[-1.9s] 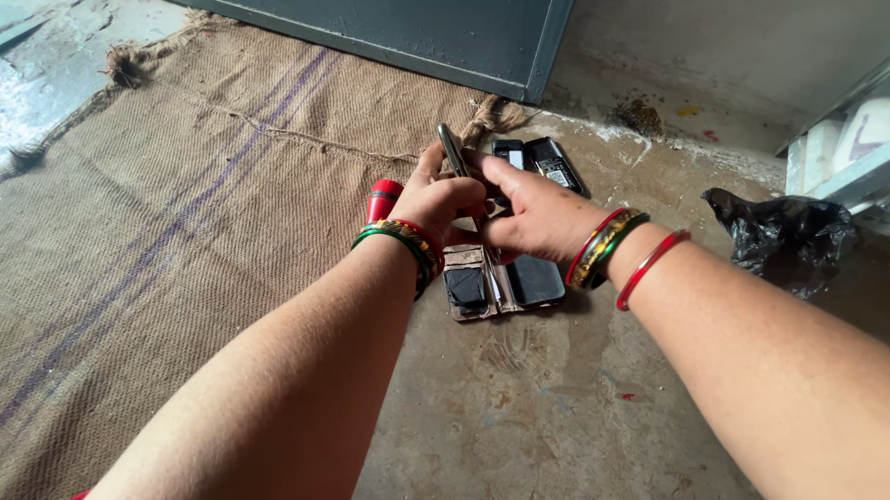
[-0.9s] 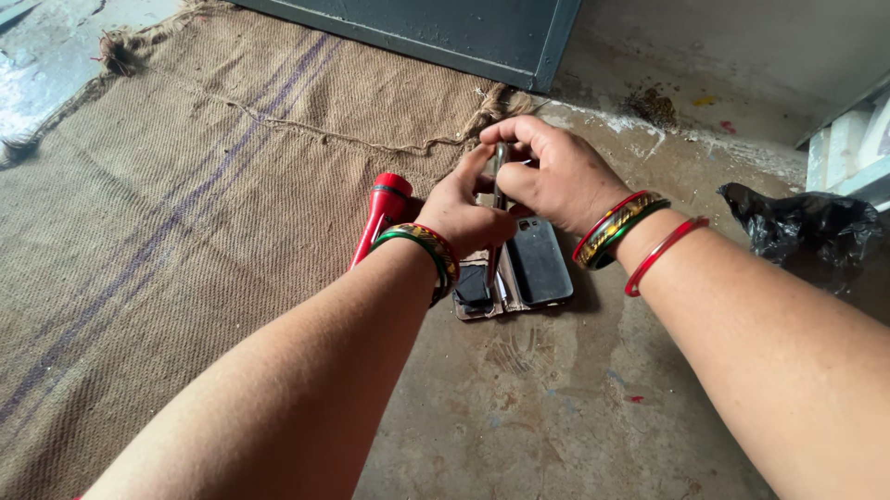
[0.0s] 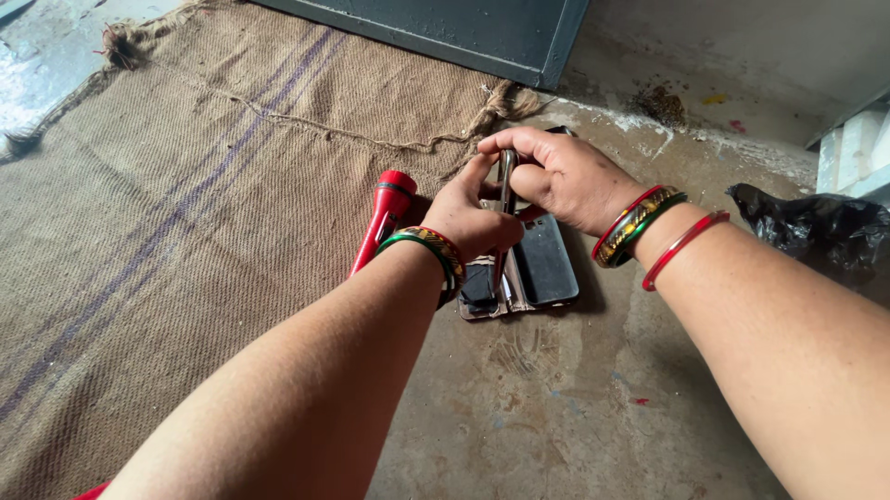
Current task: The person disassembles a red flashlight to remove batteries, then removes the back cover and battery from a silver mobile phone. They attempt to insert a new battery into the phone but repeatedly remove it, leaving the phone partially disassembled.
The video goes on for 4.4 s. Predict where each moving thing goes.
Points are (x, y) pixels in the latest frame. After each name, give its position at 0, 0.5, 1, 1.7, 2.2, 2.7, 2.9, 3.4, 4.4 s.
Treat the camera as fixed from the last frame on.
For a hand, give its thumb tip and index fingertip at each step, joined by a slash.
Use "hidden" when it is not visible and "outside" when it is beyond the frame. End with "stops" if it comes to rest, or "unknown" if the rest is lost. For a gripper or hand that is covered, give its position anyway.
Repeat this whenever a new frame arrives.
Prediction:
silver mobile phone: (505, 211) (484, 172) (465, 132) (470, 124) (449, 129) (450, 150) (452, 162) (443, 166) (496, 179)
gold phone back cover: (508, 210) (487, 171) (470, 132) (477, 123) (476, 117) (461, 144) (468, 158) (542, 124) (617, 209)
white and orange phone battery: hidden hidden hidden hidden hidden hidden hidden (451, 180) (505, 196)
left hand: (517, 230)/(511, 150) (501, 174)/(468, 123) (479, 139)/(436, 98) (477, 140)/(459, 79) (480, 145)/(462, 108) (430, 104)/(449, 113) (427, 85)/(471, 119) (360, 94)/(441, 119) (439, 122)/(506, 135)
right hand: (515, 176)/(477, 147) (491, 146)/(501, 97) (491, 194)/(475, 160) (496, 192)/(474, 149) (489, 200)/(484, 152) (463, 190)/(452, 131) (481, 191)/(480, 141) (565, 139)/(559, 95) (643, 217)/(632, 198)

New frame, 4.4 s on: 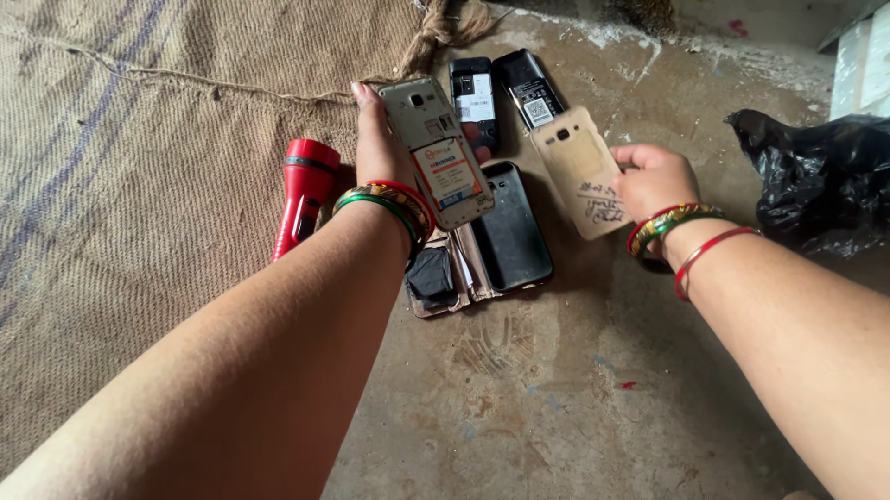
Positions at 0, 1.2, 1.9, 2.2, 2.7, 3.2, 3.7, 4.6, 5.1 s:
silver mobile phone: (435, 153) (348, 315) (366, 292) (352, 222) (348, 210) (366, 208) (364, 203) (353, 201) (342, 189)
gold phone back cover: (583, 174) hidden (570, 279) stops
white and orange phone battery: (448, 172) (359, 332) (377, 308) (365, 244) (361, 225) (378, 227) (373, 222) (366, 220) (357, 211)
left hand: (350, 86)/(442, 94) (278, 271)/(336, 252) (300, 271)/(361, 255) (281, 184)/(375, 177) (265, 167)/(371, 156) (289, 161)/(386, 154) (294, 144)/(385, 161) (284, 132)/(387, 135) (288, 139)/(366, 142)
right hand: (613, 178)/(600, 156) (507, 232)/(489, 204) (464, 246)/(457, 212) (371, 209)/(348, 161) (384, 260)/(338, 151) (398, 254)/(365, 150) (403, 261)/(355, 174) (376, 249)/(289, 149) (394, 247)/(321, 161)

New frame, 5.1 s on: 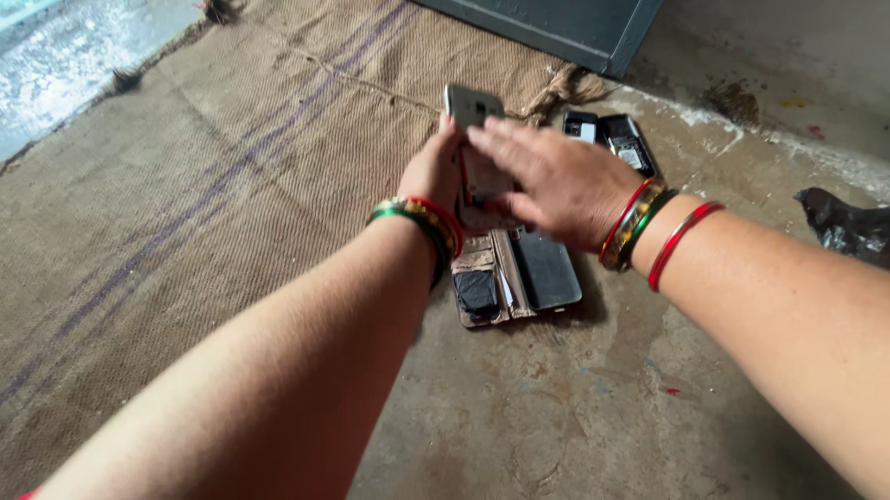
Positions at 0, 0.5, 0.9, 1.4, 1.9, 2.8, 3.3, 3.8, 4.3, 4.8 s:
silver mobile phone: (477, 157) (482, 156) (474, 151) (486, 161) (476, 148) (484, 183) (493, 183) (522, 218) (525, 221) (528, 213)
white and orange phone battery: (483, 176) (486, 175) (482, 145) (495, 136) (539, 105) (574, 172) (592, 194) (575, 217) (577, 252) (571, 246)
left hand: (446, 115)/(498, 131) (462, 114)/(512, 148) (449, 107)/(500, 140) (452, 117)/(496, 134) (468, 118)/(475, 127) (445, 159)/(457, 158) (469, 177)/(468, 179) (506, 220)/(495, 210) (500, 237)/(487, 222) (503, 209)/(498, 197)
right hand: (507, 205)/(477, 126) (495, 208)/(490, 147) (507, 166)/(477, 127) (504, 156)/(488, 131) (532, 92)/(536, 50) (568, 163)/(561, 139) (579, 165)/(577, 169) (579, 219)/(563, 191) (583, 252)/(560, 236) (582, 245)/(559, 226)

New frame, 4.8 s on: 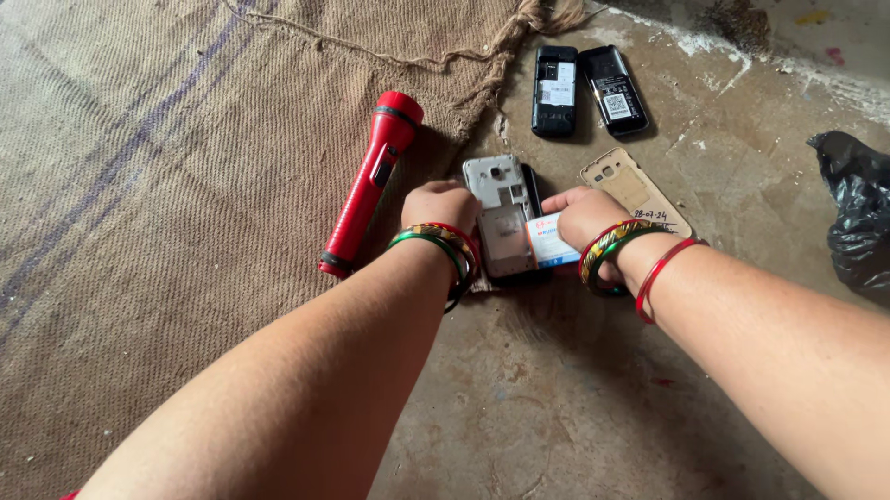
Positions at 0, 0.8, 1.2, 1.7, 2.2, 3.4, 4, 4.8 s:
white and orange phone battery: (555, 239) (605, 202) (588, 220) (591, 218) (579, 221) (599, 267) stops
left hand: (473, 201)/(466, 183) (496, 148)/(474, 118) (492, 161)/(475, 133) (504, 170)/(492, 145) (501, 174)/(492, 143) (446, 73)/(407, 33) (369, 82)/(319, 19) (387, 170)/(366, 109)
right hand: (568, 232)/(540, 209) (617, 205)/(601, 175) (593, 211)/(590, 184) (608, 217)/(601, 187) (588, 228)/(569, 199) (520, 150)/(507, 62) (510, 120)/outside (451, 186)/(431, 63)

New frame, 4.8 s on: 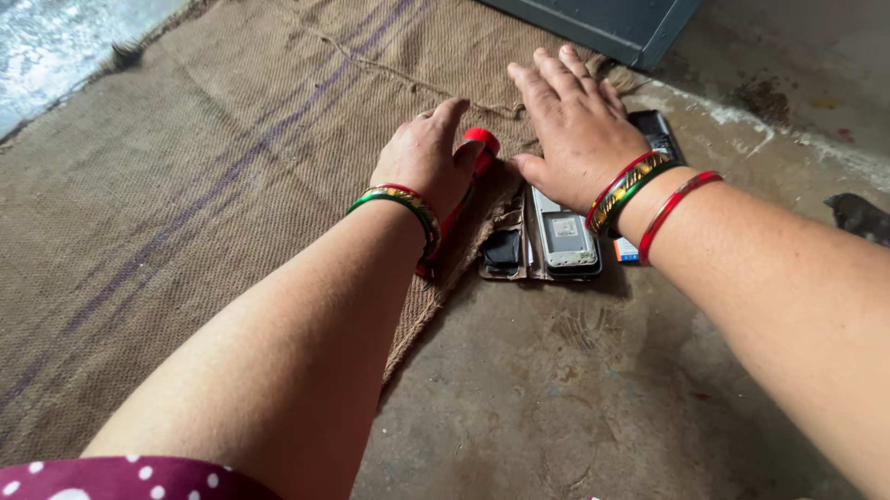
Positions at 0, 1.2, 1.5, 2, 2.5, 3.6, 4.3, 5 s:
red flashlight body: (456, 206) (445, 113) (399, 45) (429, 139) (398, 109) (387, 44) (392, 59) (389, 70)
red flashlight head cap: (481, 140) (550, 59) (539, 80) (517, 122) (504, 93) (489, 6) (497, 38) (489, 51)
left hand: (472, 144)/(461, 98) (470, 120)/(478, 94) (443, 51)/(460, 37) (442, 185)/(455, 167) (437, 112)/(448, 87) (441, 65)/(450, 26) (429, 75)/(446, 38) (426, 82)/(443, 51)
right hand: (520, 162)/(519, 65) (532, 56)/(523, 55) (500, 131)/(491, 116) (522, 137)/(500, 90) (505, 49)/(504, 109) (461, 59)/outside (475, 92)/outside (474, 99)/(479, 18)

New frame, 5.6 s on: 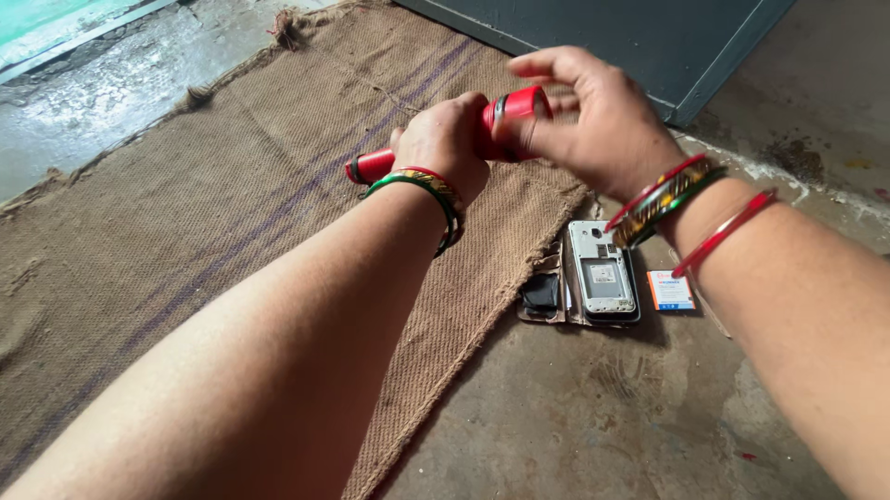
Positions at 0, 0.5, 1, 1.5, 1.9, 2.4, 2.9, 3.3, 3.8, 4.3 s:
red flashlight body: (445, 143) (449, 150) (459, 139) (454, 136) (441, 144) (444, 143) (456, 164) (449, 164) (451, 184) (447, 180)
red flashlight head cap: (527, 114) (524, 122) (562, 114) (549, 154) (515, 189) (520, 189) (530, 193) (520, 191) hidden hidden
left hand: (479, 158)/(489, 129) (482, 166)/(488, 125) (484, 165)/(486, 111) (478, 155)/(478, 109) (470, 151)/(471, 104) (471, 155)/(473, 114) (487, 177)/(485, 133) (500, 166)/(499, 129) (499, 197)/(516, 168) (503, 200)/(510, 173)
right hand: (506, 135)/(515, 70) (514, 155)/(494, 89) (564, 74)/(552, 63) (538, 159)/(541, 142) (498, 205)/(522, 196) (515, 211)/(530, 179) (527, 220)/(542, 173) (577, 129)/(563, 133) (551, 183)/(536, 170) (552, 181)/(539, 180)

